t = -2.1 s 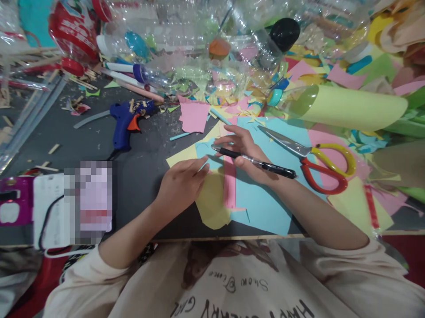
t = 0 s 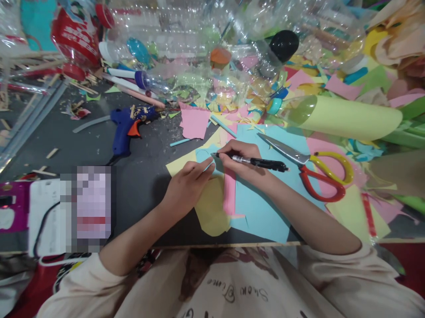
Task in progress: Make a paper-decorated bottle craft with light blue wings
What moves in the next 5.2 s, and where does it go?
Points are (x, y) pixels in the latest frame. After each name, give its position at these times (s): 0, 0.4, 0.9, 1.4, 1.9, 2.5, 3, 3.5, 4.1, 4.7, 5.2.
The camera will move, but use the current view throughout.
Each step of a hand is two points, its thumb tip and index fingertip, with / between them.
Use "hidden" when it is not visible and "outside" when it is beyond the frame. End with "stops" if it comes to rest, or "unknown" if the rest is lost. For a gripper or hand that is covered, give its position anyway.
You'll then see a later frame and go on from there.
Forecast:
black pen: (252, 162) (251, 161) (250, 162) (251, 163) (249, 162) (261, 159) (264, 154) (262, 153) (262, 154) (249, 160) (260, 155)
right hand: (219, 155)/(218, 161) (219, 155)/(217, 162) (219, 156)/(218, 162) (220, 155)/(218, 162) (221, 154)/(220, 162) (228, 151)/(229, 157) (229, 150)/(232, 155) (230, 150)/(233, 155) (227, 150)/(229, 155) (218, 156)/(217, 161) (225, 141)/(217, 144)

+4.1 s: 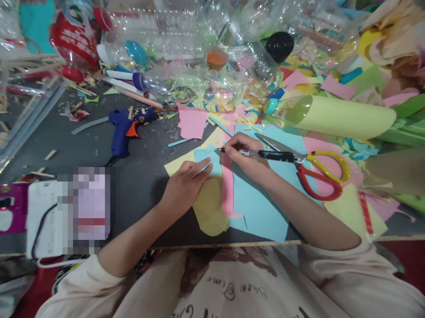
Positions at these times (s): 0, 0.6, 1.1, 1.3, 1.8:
black pen: (259, 154) (246, 160) (257, 154) (247, 158) (262, 154)
small light blue paper piece: (207, 156) (207, 156) (207, 156) (207, 156) (216, 159)
right hand: (225, 150)/(227, 155) (215, 156)/(214, 161) (222, 142)/(215, 144) (217, 148)/(211, 145) (224, 147)/(221, 140)

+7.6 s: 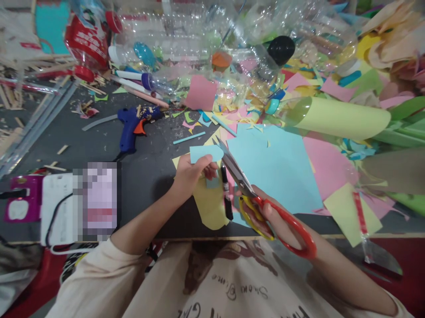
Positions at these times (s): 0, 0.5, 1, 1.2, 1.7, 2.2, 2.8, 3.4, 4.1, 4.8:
red and yellow scissors: hidden hidden hidden (252, 202) (279, 179) (278, 159) stops
small light blue paper piece: (205, 155) (203, 151) (199, 147) (197, 145) (198, 142) (209, 141) stops
small light blue paper piece: (212, 179) (212, 179) (212, 179) (212, 179) (212, 179) (212, 179) (216, 169) (226, 163) (223, 162) (226, 169)
left hand: (213, 157)/(212, 171) (209, 154)/(208, 167) (205, 150)/(205, 164) (203, 148)/(203, 161) (201, 146)/(190, 159) (215, 175)/(205, 166) (223, 165)/(209, 153) (239, 176)/(221, 170) (232, 167)/(228, 179) (232, 173)/(239, 182)

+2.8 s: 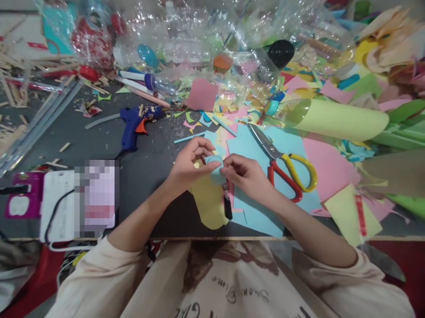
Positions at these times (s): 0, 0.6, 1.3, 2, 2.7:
small light blue paper piece: (216, 168) (226, 162) (223, 161) (226, 168) (211, 152)
left hand: (223, 164)/(209, 153) (239, 175)/(221, 169) (232, 167)/(228, 179) (232, 173)/(239, 182) (218, 158)/(222, 164)
right hand: (218, 168)/(224, 174) (233, 152)/(238, 162) (229, 153)/(234, 163) (230, 154)/(236, 164) (285, 179)/(284, 156)

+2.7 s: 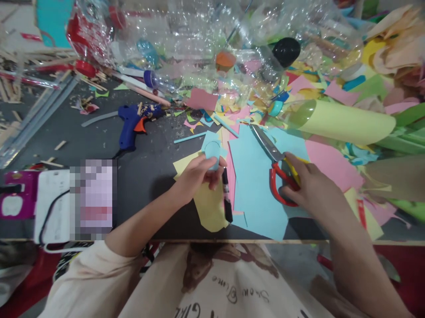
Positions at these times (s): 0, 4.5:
red and yellow scissors: (279, 160) (257, 198)
right hand: (286, 182)/(285, 158) (265, 208)/(242, 209)

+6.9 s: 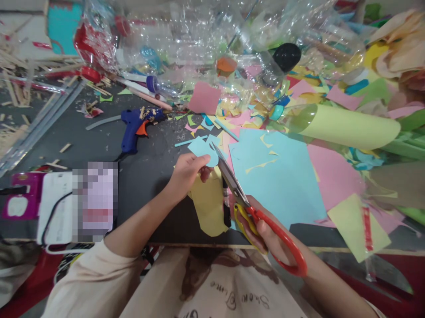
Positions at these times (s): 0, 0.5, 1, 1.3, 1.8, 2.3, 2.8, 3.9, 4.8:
red and yellow scissors: hidden hidden (246, 208) (246, 207) (245, 210) (271, 198) (303, 160) (308, 162) (308, 162)
small light blue paper piece: (204, 150) (204, 149) (202, 149) (202, 149) (203, 149) (199, 145) (190, 138) (229, 179) (250, 163)
left hand: (211, 158)/(207, 174) (210, 155)/(206, 169) (207, 155)/(204, 167) (207, 154)/(203, 168) (210, 155)/(206, 169) (206, 150)/(205, 164) (198, 138)/(198, 157) (235, 187)/(214, 198) (187, 147)/(192, 141)

